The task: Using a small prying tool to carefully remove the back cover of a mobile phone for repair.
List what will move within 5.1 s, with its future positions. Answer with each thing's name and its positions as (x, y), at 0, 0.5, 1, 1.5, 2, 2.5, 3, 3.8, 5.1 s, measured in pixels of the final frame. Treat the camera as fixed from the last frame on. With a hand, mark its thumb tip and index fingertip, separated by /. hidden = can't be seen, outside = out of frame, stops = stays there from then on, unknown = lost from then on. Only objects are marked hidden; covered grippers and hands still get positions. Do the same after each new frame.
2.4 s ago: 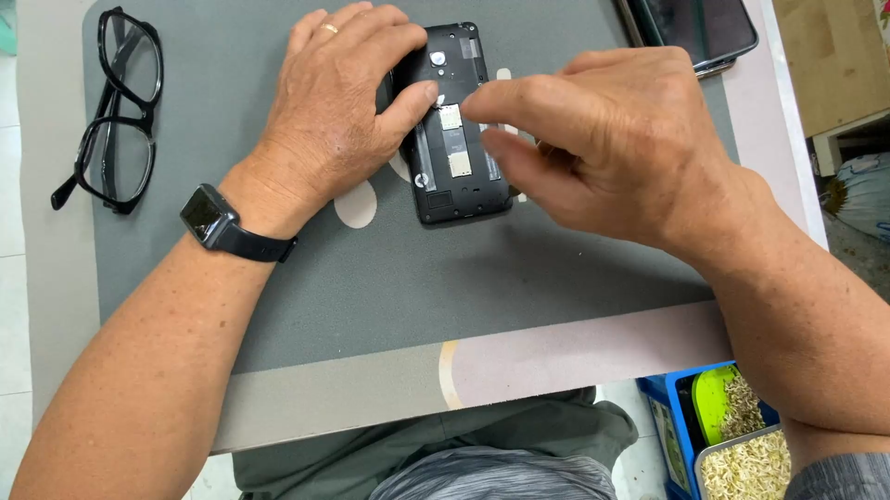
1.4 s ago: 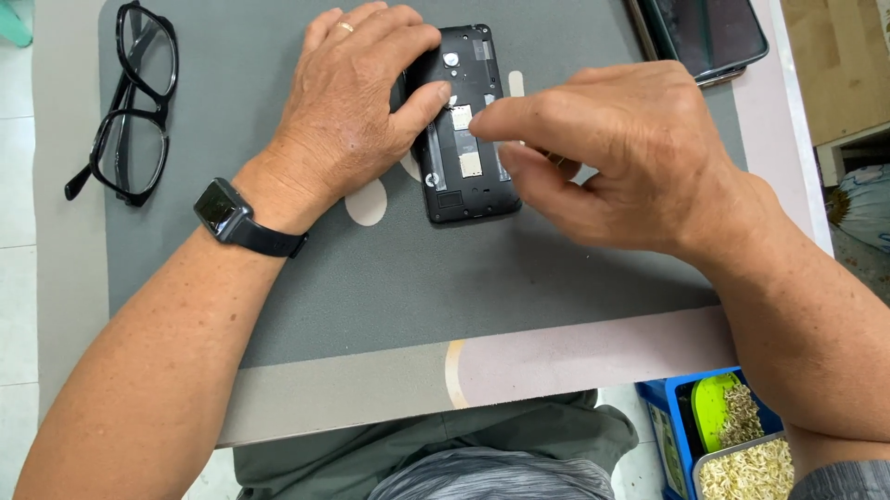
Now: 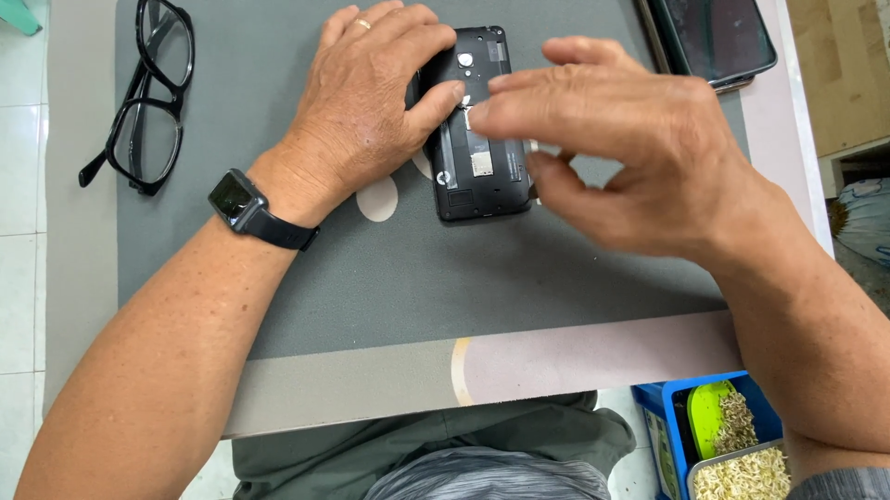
right hand: (540, 135)/(485, 132) (532, 129)/(503, 126) (531, 120)/(530, 107) (569, 127)/(500, 115) (545, 144)/(489, 130) (518, 138)/(496, 117) (537, 121)/(505, 110) (552, 139)/(496, 143) (560, 135)/(505, 121)

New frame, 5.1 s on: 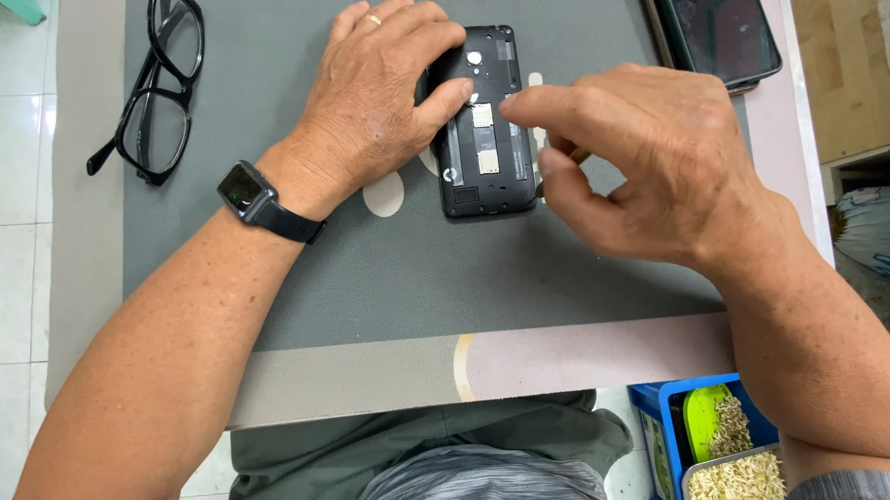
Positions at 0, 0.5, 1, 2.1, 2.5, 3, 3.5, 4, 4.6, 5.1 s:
right hand: (568, 135)/(515, 120) (581, 140)/(525, 124) (564, 123)/(530, 123) (598, 135)/(540, 145) (593, 125)/(542, 130) (589, 143)/(540, 137) (596, 133)/(544, 135) (560, 137)/(541, 120) (557, 139)/(543, 131) (568, 140)/(528, 109)

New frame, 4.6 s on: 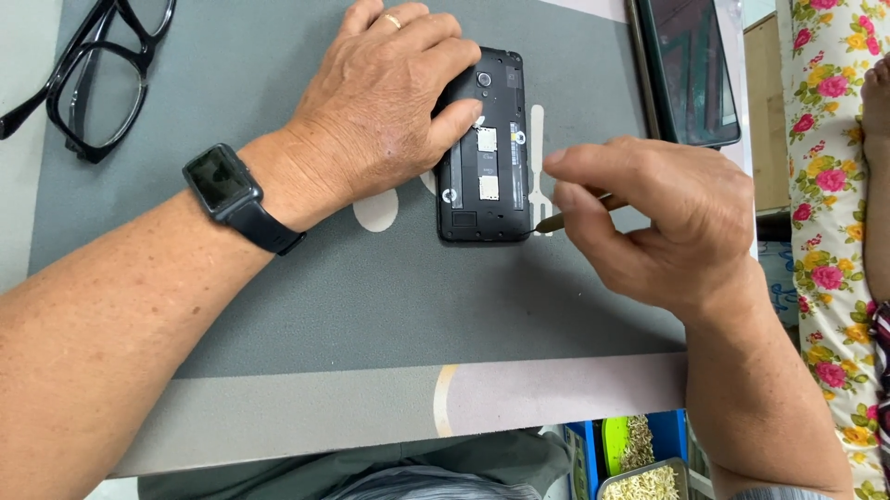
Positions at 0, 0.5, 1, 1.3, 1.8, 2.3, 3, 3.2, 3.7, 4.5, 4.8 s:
thin brass-colored screwdriver tool: (590, 210) (592, 202) (593, 205) (593, 206) (593, 210) (593, 207) (590, 208) (589, 210) (591, 206) (593, 203) (604, 196)
left hand: (474, 97)/(465, 70) (475, 99)/(466, 70) (474, 98)/(467, 64) (474, 98)/(467, 63) (473, 96)/(464, 69) (471, 97)/(462, 73) (472, 94)/(466, 72) (474, 97)/(465, 69) (476, 100)/(468, 69) (473, 88)/(474, 49) (469, 70)/(467, 38)
right hand: (569, 175)/(558, 166) (583, 179)/(560, 145) (575, 171)/(550, 159) (567, 172)/(557, 152) (557, 163)/(563, 157) (556, 168)/(559, 152) (560, 176)/(557, 155) (586, 180)/(557, 164) (574, 165)/(568, 151) (598, 181)/(559, 157) (580, 152)/(583, 127)

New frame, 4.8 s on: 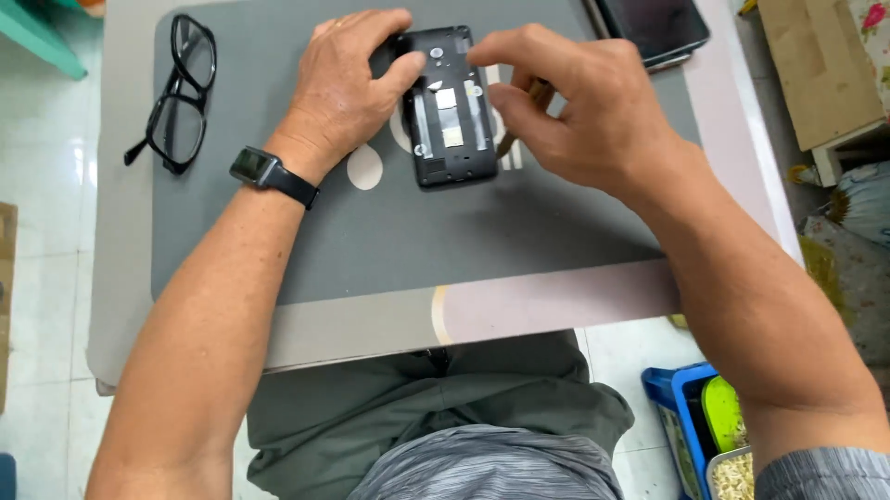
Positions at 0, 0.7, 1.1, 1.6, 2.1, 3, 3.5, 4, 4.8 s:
thin brass-colored screwdriver tool: (526, 115) (534, 119) (524, 120) (542, 93) (537, 95) (531, 104) (534, 100) (502, 79) (511, 90)
left hand: (415, 55)/(411, 32) (418, 61)/(405, 33) (421, 64)/(410, 47) (420, 73)/(414, 47) (421, 74)/(413, 51) stops
right hand: (497, 85)/(483, 62) (532, 95)/(513, 54) (529, 100)/(483, 69) (544, 61)/(508, 40) (544, 67)/(515, 43) (536, 79)/(506, 62) (525, 77)/(510, 59) (491, 53)/(458, 37) (506, 78)/(476, 33)

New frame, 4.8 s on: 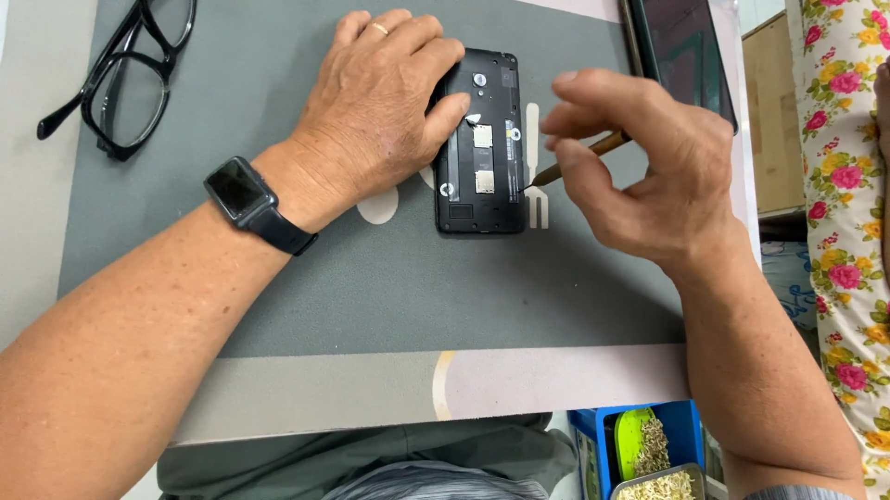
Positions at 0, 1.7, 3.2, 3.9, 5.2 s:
right hand: (574, 139)/(564, 86) (588, 153)/(559, 118) (577, 125)/(585, 73) (576, 135)/(581, 85) (577, 125)/(579, 85)

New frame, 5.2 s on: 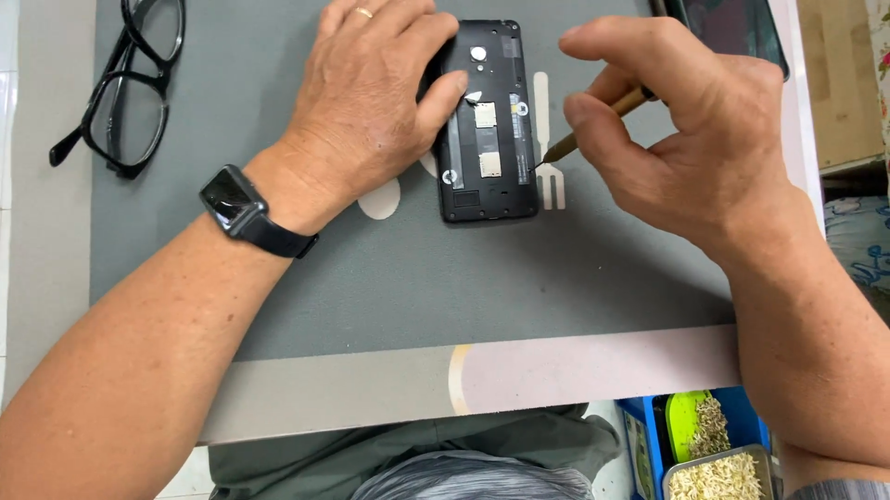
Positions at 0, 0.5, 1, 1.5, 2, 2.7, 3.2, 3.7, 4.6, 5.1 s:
thin brass-colored screwdriver tool: (598, 125) (599, 124) (594, 130) (598, 126) (600, 119) (589, 134) (592, 134) (594, 128) (597, 118) (616, 130)
left hand: (460, 75)/(447, 41) (458, 73)/(443, 45) (455, 68)/(440, 50) (459, 71)/(444, 47) (432, 58)/(448, 36) (445, 59)/(461, 35) (451, 65)/(457, 47) (451, 65)/(456, 47) (446, 59)/(456, 39) (435, 37)/(436, 15)
right hand: (581, 92)/(576, 46) (579, 82)/(582, 52) (581, 95)/(566, 55) (568, 97)/(573, 49) (570, 95)/(573, 51) (607, 128)/(535, 100) (585, 103)/(539, 99) (566, 93)/(549, 67) (583, 91)/(549, 64) (581, 102)/(568, 67)

